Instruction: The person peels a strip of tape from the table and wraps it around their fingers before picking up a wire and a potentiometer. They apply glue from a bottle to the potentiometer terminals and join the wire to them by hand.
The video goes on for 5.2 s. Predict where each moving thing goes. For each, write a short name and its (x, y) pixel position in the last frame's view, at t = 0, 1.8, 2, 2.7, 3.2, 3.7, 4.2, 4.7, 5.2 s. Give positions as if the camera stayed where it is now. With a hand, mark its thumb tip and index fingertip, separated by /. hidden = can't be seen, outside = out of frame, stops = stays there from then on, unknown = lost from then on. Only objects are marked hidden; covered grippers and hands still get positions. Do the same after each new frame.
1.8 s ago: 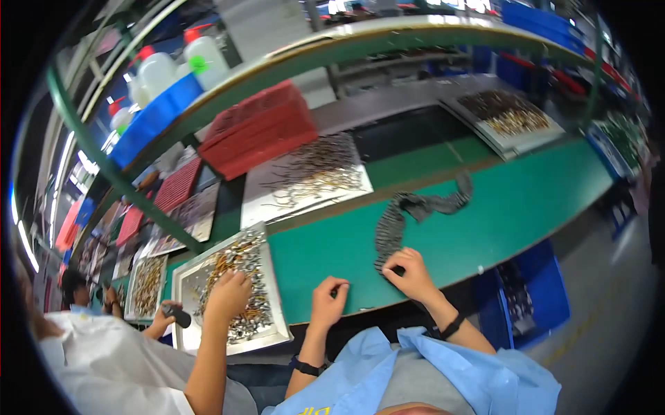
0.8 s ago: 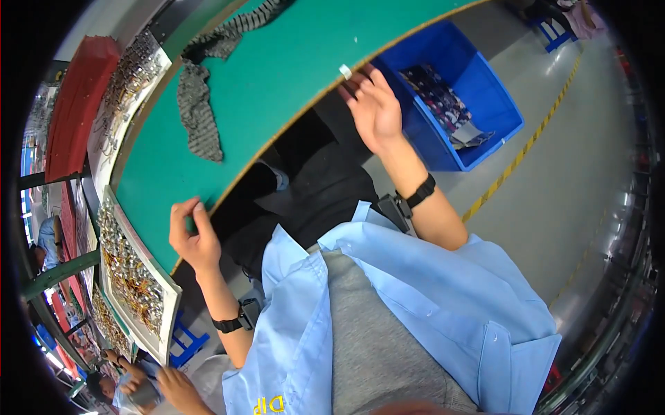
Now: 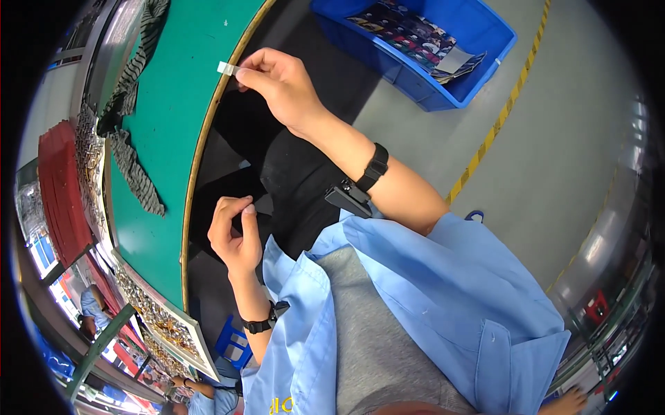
small white tape strip: (229, 70) (235, 73) (235, 73) (226, 73) (203, 78) (212, 82) (216, 87) (108, 115) (156, 217)
left hand: (248, 205)/(249, 198) (228, 100)/(224, 64) (229, 99)/(224, 64) (221, 86)/(212, 65) (221, 89)/(210, 66) (229, 93)/(209, 59) (220, 88)/(203, 56) (194, 111)/(182, 75) (162, 207)/(150, 188)
right hand: (240, 74)/(237, 75) (262, 71)/(269, 80) (263, 73)/(270, 81) (250, 79)/(259, 80) (222, 94)/(233, 81) (233, 99)/(243, 84) (242, 91)/(250, 82) (209, 149)/(210, 99) (225, 219)/(224, 189)

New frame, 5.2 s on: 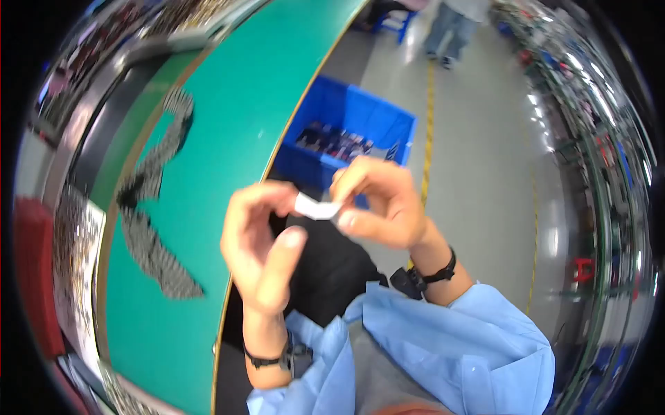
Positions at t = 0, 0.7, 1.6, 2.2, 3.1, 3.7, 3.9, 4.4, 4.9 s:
small white tape strip: (316, 209) (268, 179) (276, 188) (274, 182) stops
left hand: (305, 214)/(292, 203) (250, 221)/(247, 218) (264, 220)/(265, 205) (267, 219)/(268, 204) (270, 217)/(269, 206) (272, 216)/(268, 199) (272, 216)/(267, 198) (275, 215)/(269, 199) (305, 251)/(305, 240)
right hand: (341, 226)/(338, 209) (269, 177)/(276, 180) (291, 186)/(293, 193) (549, 244)/(527, 240) (508, 270)/(491, 258) (303, 227)/(302, 219) (289, 236)/(283, 220) (274, 239)/(268, 223) (283, 234)/(282, 231)

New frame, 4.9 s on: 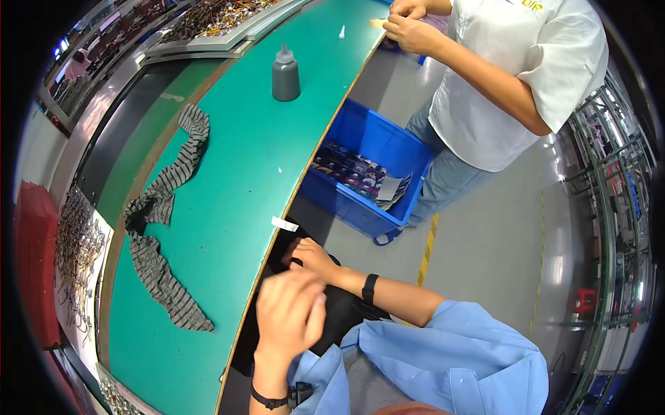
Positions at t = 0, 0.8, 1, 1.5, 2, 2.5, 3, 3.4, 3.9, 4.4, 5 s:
left hand: (316, 296)/(317, 287) (284, 315)/(278, 310) (276, 317)/(272, 314) (278, 321)/(273, 320) (293, 332)/(283, 331) (296, 333)/(287, 331) (297, 327)/(287, 328) (298, 326)/(287, 329) (298, 321)/(284, 318) (288, 328)/(279, 331) (295, 334)/(285, 345)
right hand: (291, 264)/(290, 261) (292, 316)/(277, 313) (291, 321)/(272, 319) (296, 332)/(274, 326) (321, 337)/(284, 334) (333, 358)/(286, 338) (352, 352)/(283, 331) (370, 328)/(286, 317) (380, 311)/(285, 320) (359, 357)/(280, 330) (380, 302)/(283, 311)

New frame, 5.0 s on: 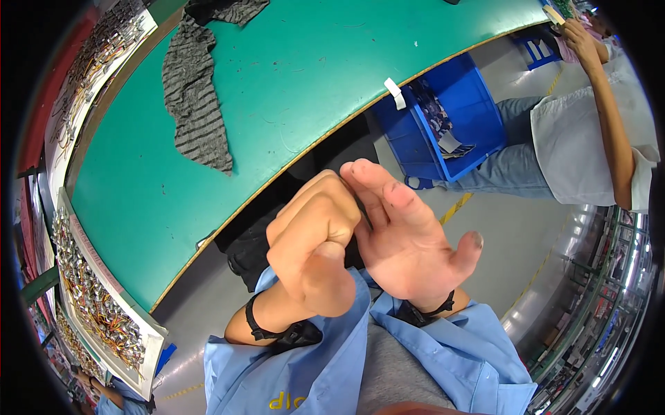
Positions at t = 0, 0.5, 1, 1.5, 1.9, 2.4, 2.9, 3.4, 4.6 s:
left hand: (361, 227)/(344, 236) (366, 204)/(363, 197) (339, 207)/(332, 199) (341, 218)/(329, 211) (330, 208)/(325, 214) (340, 213)/(340, 203) (343, 219)/(346, 217) (341, 230)/(343, 223) (356, 214)/(356, 221)
right hand: (490, 241)/(390, 185) (493, 229)/(382, 179) (422, 310)/(338, 195) (379, 309)/(333, 207) (384, 303)/(335, 205) (376, 291)/(342, 208) (367, 271)/(346, 217) (360, 270)/(343, 225) (379, 225)/(377, 223)

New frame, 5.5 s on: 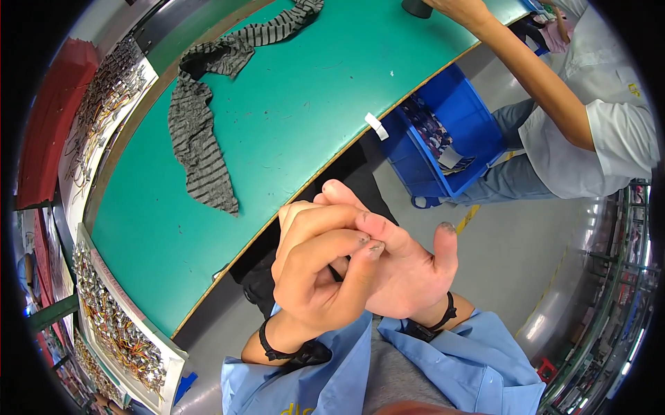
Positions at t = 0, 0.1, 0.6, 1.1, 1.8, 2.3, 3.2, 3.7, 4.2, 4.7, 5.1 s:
left hand: (371, 241)/(355, 236) (372, 242)/(359, 237) (371, 250)/(366, 244) (384, 285)/(391, 286) (367, 283)/(368, 286) (371, 292)/(364, 300) (395, 295)/(366, 324) (385, 325)/(377, 328) (390, 331)/(379, 333) (400, 328)/(370, 335) (394, 333)/(382, 333)

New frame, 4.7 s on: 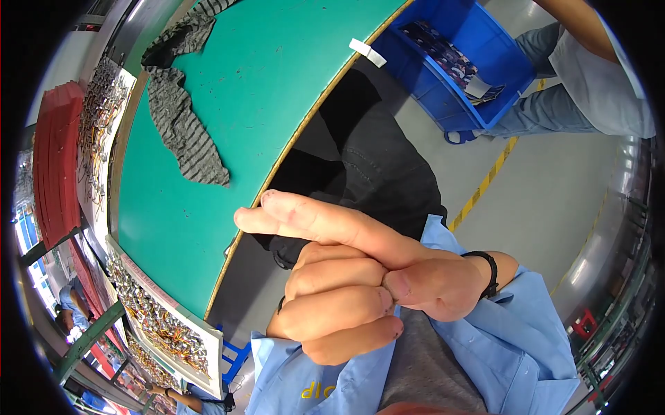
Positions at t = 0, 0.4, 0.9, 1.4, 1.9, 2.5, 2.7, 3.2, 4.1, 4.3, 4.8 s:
left hand: (416, 303)/(378, 313) (412, 306)/(393, 310) (416, 313)/(382, 321) (415, 298)/(402, 308) (415, 321)/(383, 328) (421, 314)/(391, 321) (419, 304)/(388, 313) (382, 253)/(379, 281) (427, 282)/(392, 309) (416, 285)/(393, 310) (416, 281)/(389, 311)
right hand: (410, 301)/(256, 222) (400, 304)/(256, 220) (395, 316)/(255, 225) (398, 309)/(265, 215) (392, 306)/(258, 220) (385, 292)/(270, 224) (378, 292)/(277, 209) (347, 256)/(287, 194) (386, 276)/(280, 205) (373, 281)/(291, 210) (390, 283)/(286, 208)

